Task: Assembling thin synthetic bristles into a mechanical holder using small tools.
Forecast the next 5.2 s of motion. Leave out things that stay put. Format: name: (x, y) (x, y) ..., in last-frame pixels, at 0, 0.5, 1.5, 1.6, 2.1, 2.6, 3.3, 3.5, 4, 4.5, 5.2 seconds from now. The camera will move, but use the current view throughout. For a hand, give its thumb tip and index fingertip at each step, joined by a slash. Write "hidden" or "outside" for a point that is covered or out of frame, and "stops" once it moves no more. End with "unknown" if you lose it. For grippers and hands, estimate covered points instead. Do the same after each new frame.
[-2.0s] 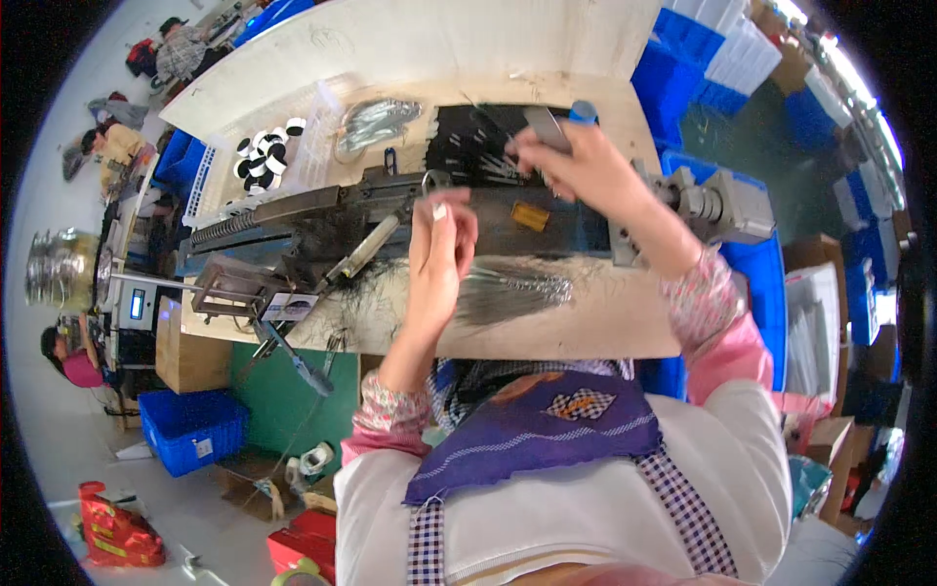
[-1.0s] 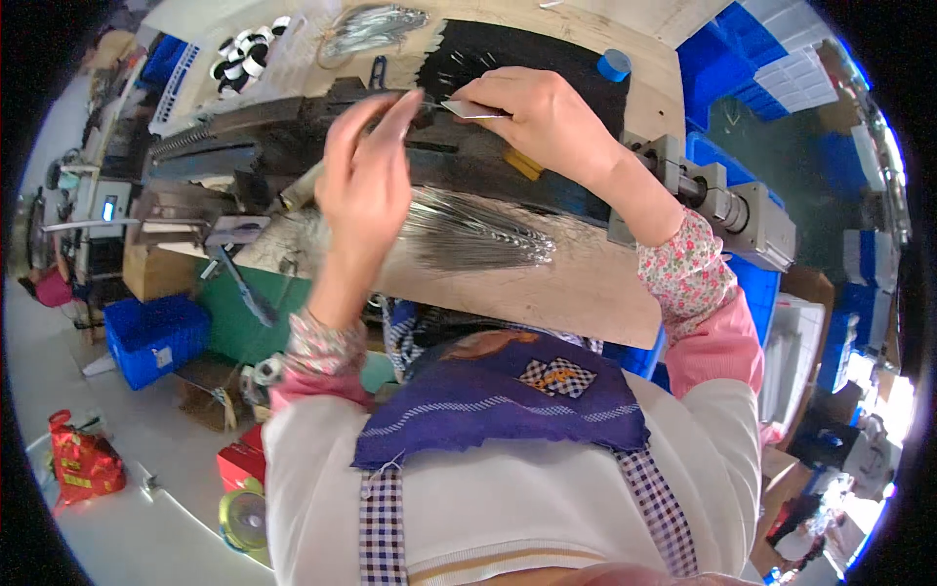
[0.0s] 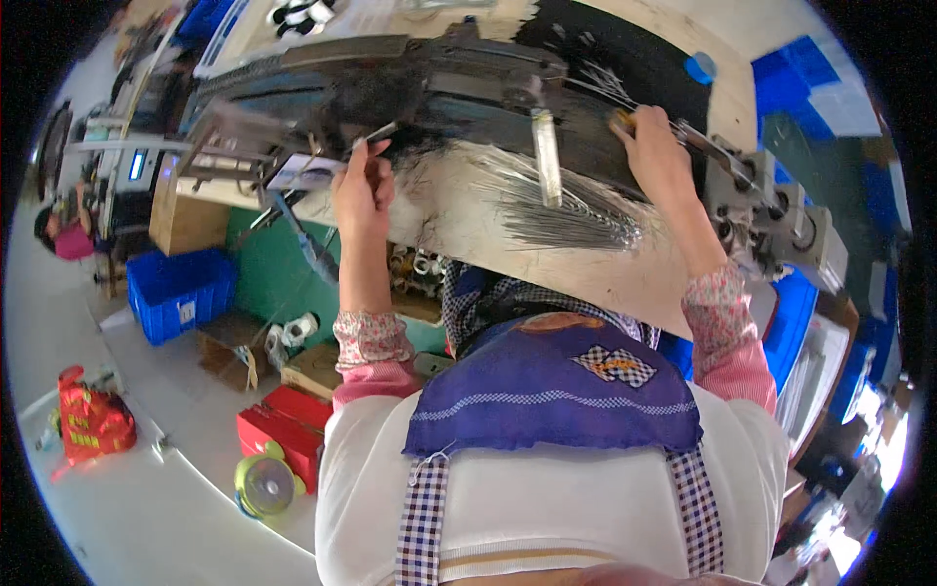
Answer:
small yellow bristle holder: (622, 122) (689, 237) (590, 92) (587, 91) (588, 94) (571, 85) (586, 100) (601, 119) (604, 135) stops
flat grey metal comb plate: (646, 153) (710, 229) (650, 51) (648, 52) (583, 82) (572, 87) (600, 204) (604, 230) (600, 224) (778, 218) (638, 123)
silver clamp lever handle: (548, 158) (548, 158) (548, 158) (548, 158) (548, 158) (548, 158) (548, 158) (548, 158) (548, 158) (548, 158) (570, 132)
blue-handled cutter lever: (318, 259) (318, 259) (318, 259) (318, 259) (318, 259) (318, 259) (318, 259) (318, 259) (286, 243) (317, 268) (317, 268)
U-shaped metal wire: (597, 94) (598, 102) (641, 113) (641, 113) (641, 113) (641, 113) (641, 113) (641, 113) (641, 113) (641, 113) (614, 99)
U-shaped metal wire: hidden hidden hidden hidden hidden hidden hidden hidden hidden (681, 225) (582, 122)
left hand: (356, 145)/(382, 148) (655, 131)/(651, 163) (526, 69)/(610, 90) (513, 68)/(605, 90) (522, 89)/(596, 88) (525, 80)/(603, 95) (540, 78)/(579, 102) (569, 111)/(589, 117) (310, 252)/(262, 230) (481, 230)/(409, 162) (592, 165)/(604, 181)
right hand: (626, 133)/(637, 126) (693, 230)/(704, 222) (637, 80)/(622, 58) (646, 81)/(631, 55) (620, 95)/(609, 85) (604, 103)/(601, 93) (625, 130)/(625, 112) (621, 222)/(621, 202) (602, 237)/(604, 215) (748, 207)/(751, 193) (657, 133)/(644, 111)

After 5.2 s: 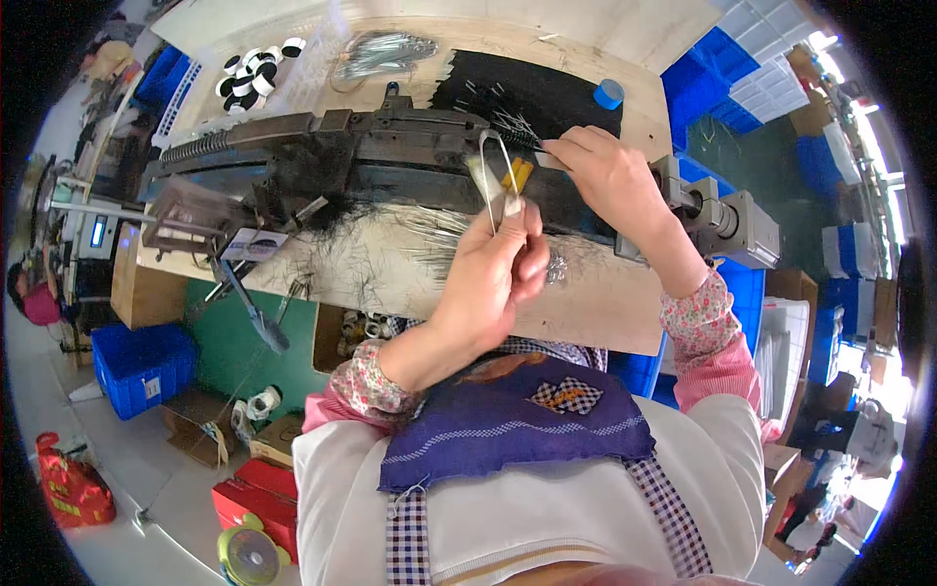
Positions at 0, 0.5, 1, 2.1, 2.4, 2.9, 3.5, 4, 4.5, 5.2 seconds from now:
small yellow bristle holder: (517, 174) (517, 174) (517, 174) (518, 177) (538, 199) (646, 207) (516, 142) (490, 133) (500, 140) (488, 134)
flat grey metal comb plate: (550, 160) (537, 153) (523, 146) (530, 188) (537, 182) (536, 149) (532, 100) (492, 150) (508, 132) hidden
silver clamp lever handle: (485, 180) (465, 206) stops
U-shaped metal wire: (524, 142) (528, 101) hidden hidden hidden hidden hidden hidden hidden hidden
U-shaped metal wire: (496, 168) (530, 242) (500, 144) (524, 143) (524, 143) (522, 146) (537, 148) stops
left hand: (508, 207)/(521, 219) (520, 256)/(505, 263) (477, 154)/(483, 145) (282, 233)/(306, 237) (296, 228)/(311, 228) (524, 150)/(535, 170) (502, 141)/(531, 157) (446, 136)/(522, 137) (438, 141)/(508, 139) (413, 143)/(491, 145)
right hand: (570, 165)/(555, 148) (548, 115)/(545, 98) (516, 152)/(509, 137) (522, 192)/(541, 189) (546, 192)/(553, 183) (653, 187)/(659, 175) (530, 125)/(513, 118) (528, 156)/(518, 125) (544, 143)/(529, 130) (532, 164)/(532, 143)

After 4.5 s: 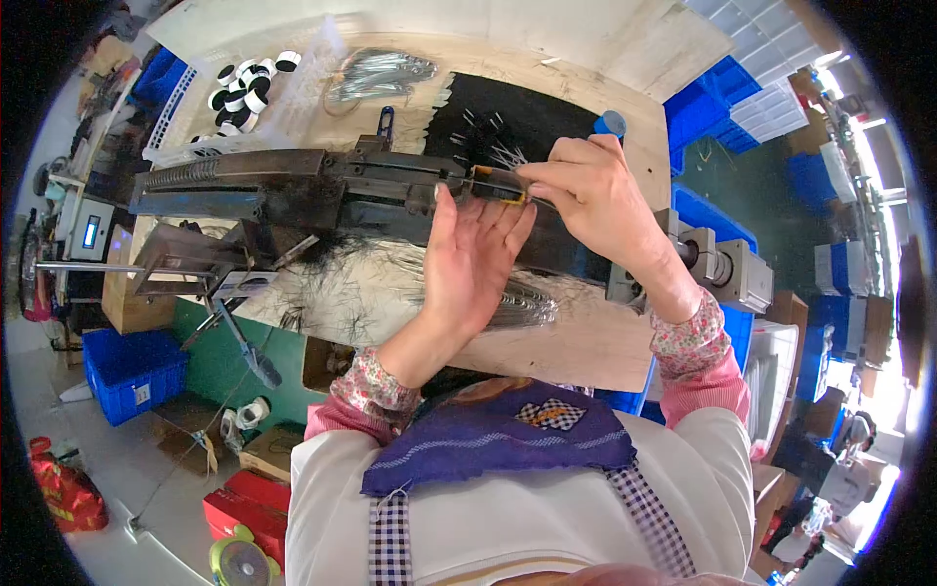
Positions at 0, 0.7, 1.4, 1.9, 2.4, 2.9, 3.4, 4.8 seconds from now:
small yellow bristle holder: (498, 186) (485, 182) (525, 227) (519, 238) stops
flat grey metal comb plate: (507, 179) hidden hidden (544, 308) (632, 327) (548, 211) (539, 220) (473, 177)
silver clamp lever handle: (458, 264) (458, 264) (458, 264) (458, 264) (458, 264) (462, 221) (395, 243) (413, 253)
blue-handled cutter lever: (259, 365) (259, 365) (259, 365) (206, 377) (270, 390) stops
U-shaped metal wire: (535, 195) (535, 195) (535, 195) (535, 195) (535, 195) (518, 189) (516, 193) hidden
U-shaped metal wire: hidden hidden hidden hidden (570, 342) (454, 214) (477, 353) hidden
left hand: (433, 186)/(506, 185) (407, 190)/(488, 196) (495, 216)/(510, 217) (215, 374)/(175, 372) (557, 363)/(560, 341) (500, 253)/(523, 280) (437, 355)/(432, 341) (423, 241)/(438, 265)
right hand: (543, 191)/(529, 178) (530, 216)/(531, 194) (538, 312)/(531, 298) (535, 319)/(540, 304) (583, 316)/(586, 301) (567, 213)/(552, 195) (562, 227)/(558, 212) (473, 180)/(473, 163)

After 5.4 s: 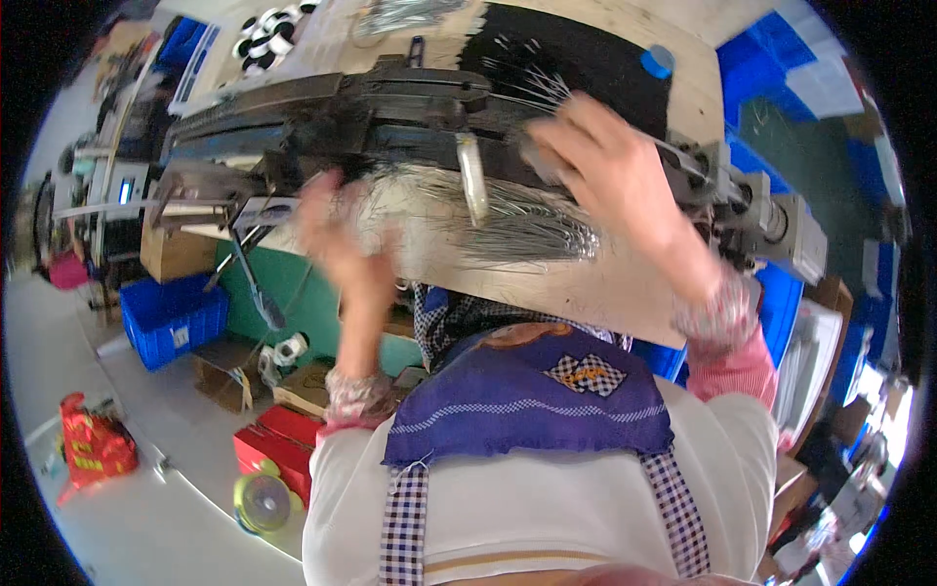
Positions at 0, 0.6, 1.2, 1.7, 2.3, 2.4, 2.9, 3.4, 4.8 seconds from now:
small yellow bristle holder: (572, 177) (584, 191) (711, 233) (635, 79) (562, 109) (559, 113) (551, 102) (542, 100) (535, 99)
flat grey metal comb plate: (540, 160) (606, 179) hidden hidden (559, 83) (573, 82) (576, 57) (529, 130) (539, 94)
U-shaped metal wire: (524, 103) (524, 103) (557, 112) (559, 113) (533, 108) (531, 109) (571, 116) stops
left hand: (386, 209)/(343, 186) (308, 184)/(338, 183) (602, 130)/(607, 162) (545, 104)/(559, 129) (542, 111)/(557, 133) (542, 111)/(557, 136) (515, 96)/(565, 126) (474, 103)/(585, 110) (451, 91)/(548, 97)
right hand: (549, 151)/(546, 133) (580, 173)/(603, 173) (718, 200)/(716, 207) (659, 78)/(643, 57) (561, 105)/(569, 106) (564, 106)/(569, 106) (562, 86)/(549, 80) (580, 144)/(542, 97) (572, 99)/(559, 96)

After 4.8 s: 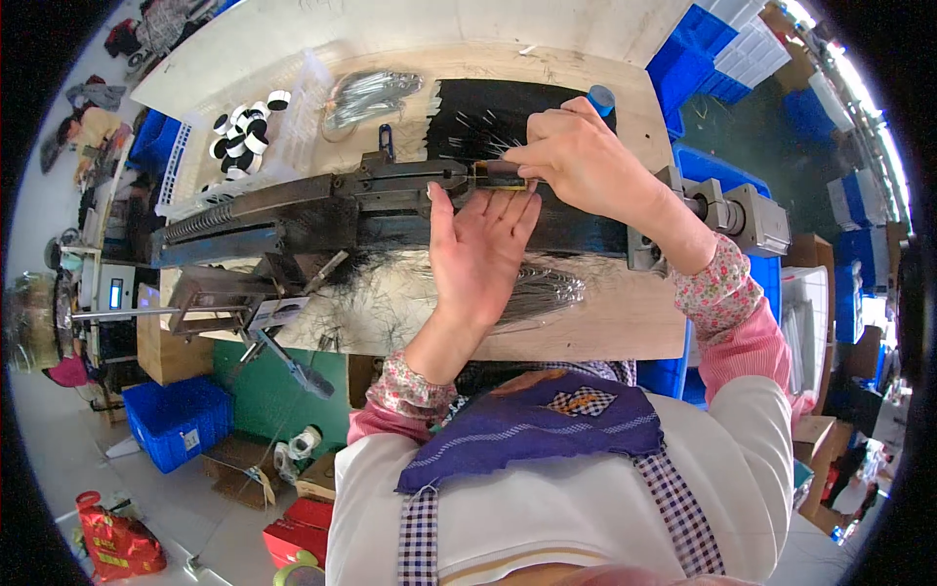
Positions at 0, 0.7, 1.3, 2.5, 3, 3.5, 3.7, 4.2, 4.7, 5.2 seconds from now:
small yellow bristle holder: (501, 176) (481, 173) (562, 209) (562, 209) (562, 209) (562, 209) (562, 209) (562, 209) (562, 209) (553, 268)
flat grey metal comb plate: (502, 168) hidden hidden (629, 194) (548, 197) (543, 182) (541, 175) (480, 176) (538, 265) (563, 258)
silver clamp lever handle: (467, 254) (467, 254) (467, 254) (467, 254) (419, 224) (374, 251) (374, 251) (366, 249) (462, 256) (462, 256)
U-shaped metal wire: (533, 185) (533, 185) (533, 185) (533, 185) (512, 174) hidden hidden hidden hidden hidden
U-shaped metal wire: hidden hidden hidden hidden hidden (566, 195) (528, 175) (525, 178) stops
left hand: (430, 182)/(510, 170) (417, 178)/(479, 195) (515, 240)/(526, 225) (494, 307)/(500, 309) (369, 240)/(387, 240) (565, 211)/(551, 214) (509, 193)/(501, 192) (361, 207)/(392, 214) (346, 279)/(371, 285) (437, 249)/(456, 261)
right hand: (530, 167)/(519, 166) (511, 187)/(507, 171) (548, 333)/(542, 322) (586, 203)/(581, 198) (561, 196)/(549, 180) (558, 152)/(553, 131) (543, 192)/(542, 178) (481, 182)/(481, 172) (550, 252)/(526, 227) (570, 255)/(576, 246)

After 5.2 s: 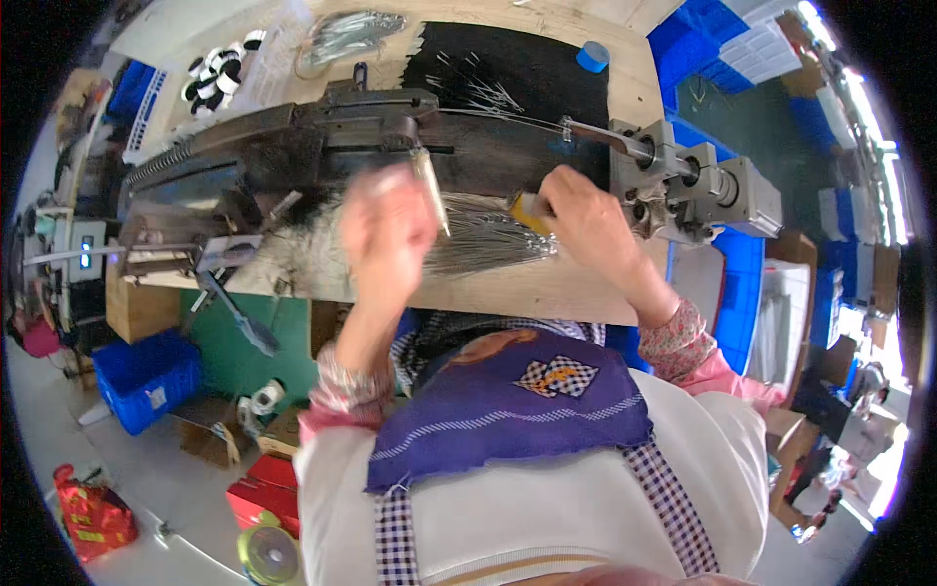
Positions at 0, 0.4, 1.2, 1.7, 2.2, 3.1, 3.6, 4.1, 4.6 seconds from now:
small yellow bristle holder: (529, 214) (584, 208) (484, 109) (478, 107) (470, 112) (473, 107) (478, 107) (466, 107) (482, 126)
flat grey metal comb plate: (540, 205) hidden hidden (533, 49) (484, 105) (475, 78) (479, 98) (476, 91) hidden
U-shaped metal wire: (501, 117) (502, 115) (465, 113) (498, 114) stops
left hand: (400, 175)/(420, 191) (483, 109)/(497, 129) (484, 117)/(504, 135) (413, 99)/(505, 97) (400, 127)/(489, 112) (389, 117)/(480, 107) (395, 110)/(484, 104) (375, 123)/(466, 114) (435, 119)/(473, 124)
right hand: (547, 202)/(555, 194) (599, 200)/(598, 192) (502, 107)/(486, 100) (530, 62)/(522, 44) (511, 106)/(496, 95) (501, 82)/(489, 74) (506, 97)/(493, 91) (502, 121)/(506, 101) (541, 184)/(532, 157)

